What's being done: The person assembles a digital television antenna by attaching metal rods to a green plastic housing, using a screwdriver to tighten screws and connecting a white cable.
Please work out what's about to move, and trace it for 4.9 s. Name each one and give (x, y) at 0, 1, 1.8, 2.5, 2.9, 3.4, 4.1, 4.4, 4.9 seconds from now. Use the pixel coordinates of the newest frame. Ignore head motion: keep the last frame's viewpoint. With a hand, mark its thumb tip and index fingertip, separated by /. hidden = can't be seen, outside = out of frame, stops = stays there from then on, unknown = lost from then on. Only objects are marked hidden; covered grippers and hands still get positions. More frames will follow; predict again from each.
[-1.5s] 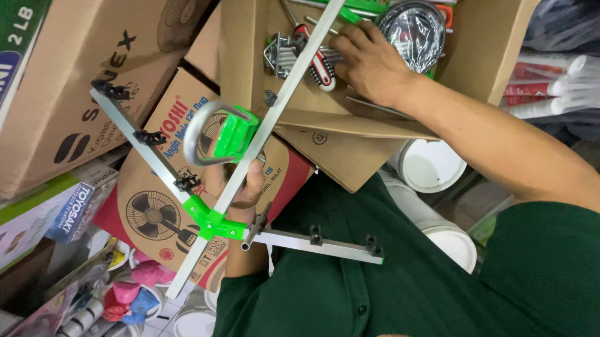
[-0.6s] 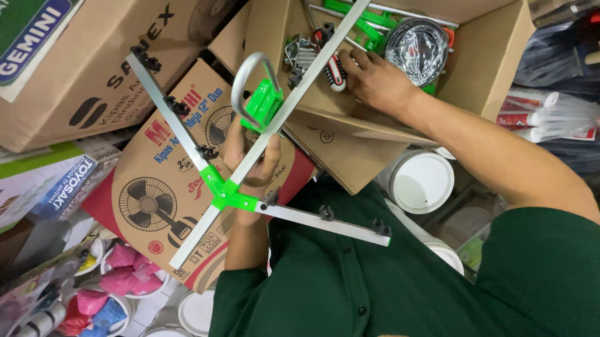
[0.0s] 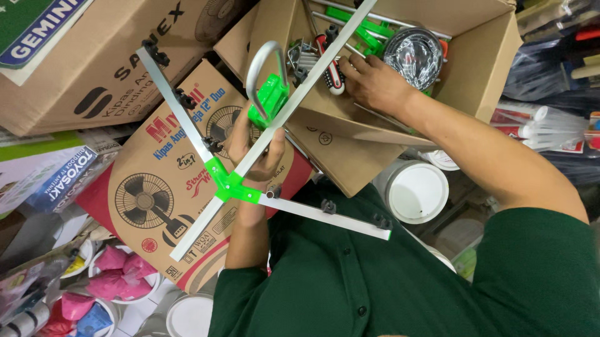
antenna frame with green housing: (279, 110) (283, 106) (275, 132) (207, 225) (270, 245) (301, 259) (293, 256) (296, 251) (301, 259)
small metal screw: hidden hidden hidden hidden hidden (315, 264) (302, 246) (304, 250) (309, 264)
left hand: (281, 127)/(256, 97) (281, 126)/(262, 97) (278, 149)/(251, 116) (201, 248)/(192, 222) (278, 259)/(255, 243) (304, 272)/(277, 251) (293, 294)/(273, 231) (300, 282)/(275, 230) (306, 287)/(279, 239)
right hand: (359, 90)/(355, 80) (363, 82)/(360, 72) (411, 165)/(412, 158) (374, 234)/(378, 233) (398, 278)/(410, 275) (319, 268)/(325, 268) (306, 250)/(311, 246) (307, 251)/(313, 250) (312, 261)/(316, 268)

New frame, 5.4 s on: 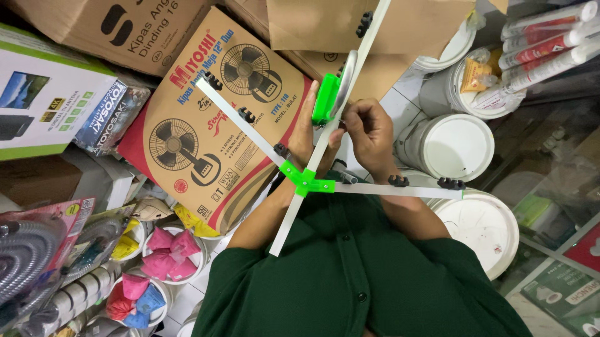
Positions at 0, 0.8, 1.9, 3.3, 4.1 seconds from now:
right hand: (351, 114)/(350, 117) (361, 137)/(349, 116) (351, 121)/(352, 116) stops

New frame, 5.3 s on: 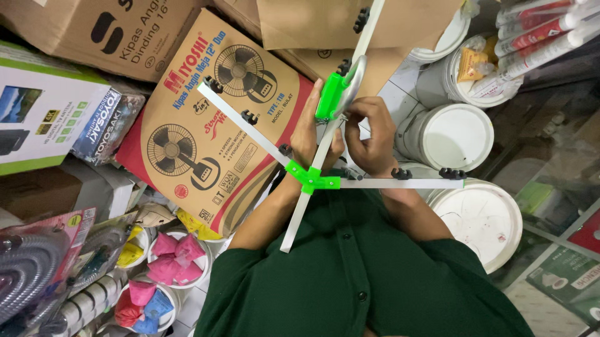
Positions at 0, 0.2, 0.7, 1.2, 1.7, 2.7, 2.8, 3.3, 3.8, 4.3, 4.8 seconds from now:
left hand: (335, 123)/(314, 88) (335, 125)/(314, 89) (336, 123)/(313, 87) (336, 125)/(315, 90) (339, 128)/(319, 91) (341, 132)/(319, 92) (341, 133)/(318, 92) (342, 132)/(319, 92) (345, 137)/(320, 93) (341, 130)/(327, 89) (340, 138)/(317, 103)
right hand: (350, 120)/(351, 110) (351, 122)/(350, 113) (345, 117)/(349, 115) (351, 115)/(349, 113) (348, 119)/(346, 112) (348, 118)/(345, 114) (349, 114)/(343, 116) (348, 118)/(345, 113) (353, 116)/(342, 115) (427, 100)/(393, 97) (375, 72)/(338, 79)

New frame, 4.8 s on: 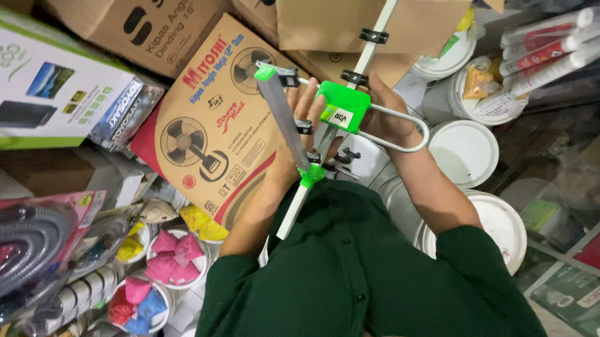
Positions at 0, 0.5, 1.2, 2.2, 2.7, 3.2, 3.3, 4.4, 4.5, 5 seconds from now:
antenna frame with green housing: (342, 107) (336, 119) (331, 98) (294, 115) (281, 99) (268, 107) (267, 106) (292, 73) (293, 74) (298, 72)
left hand: (340, 135)/(320, 98) (273, 142)/(285, 133) (300, 139)/(316, 129) (284, 123)/(295, 118) (273, 103)/(281, 94) (257, 109)/(263, 106) (256, 105)/(263, 103) (283, 74)/(289, 77) (284, 75)/(290, 77) (290, 75)/(295, 75)
right hand: (376, 75)/(341, 81) (364, 91)/(341, 87) (362, 63)/(338, 72) (319, 84)/(303, 72) (352, 60)/(345, 47) outside outside outside outside (373, 3)/(372, 1)

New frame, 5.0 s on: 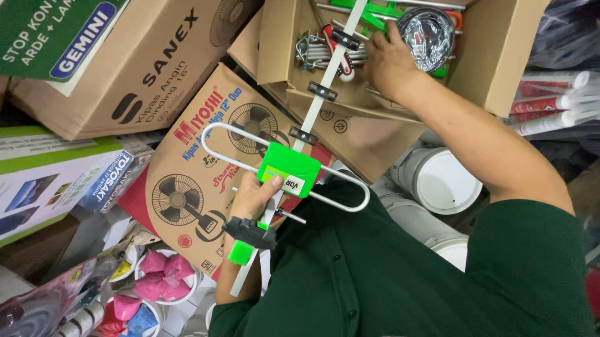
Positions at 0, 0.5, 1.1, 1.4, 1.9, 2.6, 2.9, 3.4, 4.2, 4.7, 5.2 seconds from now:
antenna frame with green housing: (289, 169) (284, 167) (286, 139) (290, 136) (286, 147) (282, 149) (280, 150) (279, 154) (293, 161) (313, 207) (371, 246)
long thin metal rod: hidden hidden hidden hidden hidden (426, 25) (422, 24) (427, 15) (499, 34) (418, 189) (445, 256)
coiled black cable in plastic wrap: (425, 37) (425, 37) (425, 37) (425, 37) (439, 47) (424, 68) (426, 77) stops
left hand: (280, 180)/(285, 166) (273, 174)/(285, 171) (268, 141)/(295, 142) (274, 137)/(300, 142) (273, 151)/(294, 147) (270, 150)/(288, 145) (267, 153)/(290, 149) (266, 159)/(286, 156) (284, 172)/(296, 160) (309, 222)/(315, 190) (371, 264)/(372, 226)
right hand: (372, 73)/(371, 66) (365, 68)/(366, 62) (373, 57)/(360, 39) (370, 58)/(361, 45) (370, 61)/(368, 39) (387, 57)/(379, 42) (384, 53)/(380, 48) (398, 40)/(393, 38) (493, 44)/(497, 43) (416, 195)/(409, 179) (435, 255)/(432, 240)

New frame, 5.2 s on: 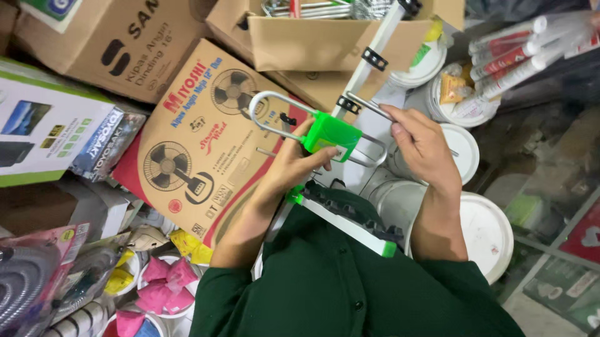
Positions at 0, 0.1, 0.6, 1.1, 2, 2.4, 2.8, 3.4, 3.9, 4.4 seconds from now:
antenna frame with green housing: (332, 137) (345, 137) (380, 142) (383, 137) (367, 128) (364, 126) (369, 138) (373, 145) stops
long thin metal rod: (401, 123) (416, 130) (474, 142) (465, 142) (470, 129) (454, 132) (428, 138) (433, 142) (447, 145) (448, 145)
left hand: (334, 151)/(331, 119) (349, 152)/(344, 123) (382, 155)/(377, 132) (386, 152)/(379, 119) (369, 138)/(364, 117) (365, 134)/(361, 117) (372, 149)/(366, 122) (374, 154)/(371, 121) stops
right hand: (393, 126)/(384, 108) (409, 134)/(398, 118) (453, 139)/(449, 125) (451, 139)/(447, 126) (440, 125)/(441, 112) (420, 123)/(422, 115) (407, 126)/(406, 104) (406, 132)/(398, 114) (405, 130)/(404, 109) (409, 125)/(406, 113)

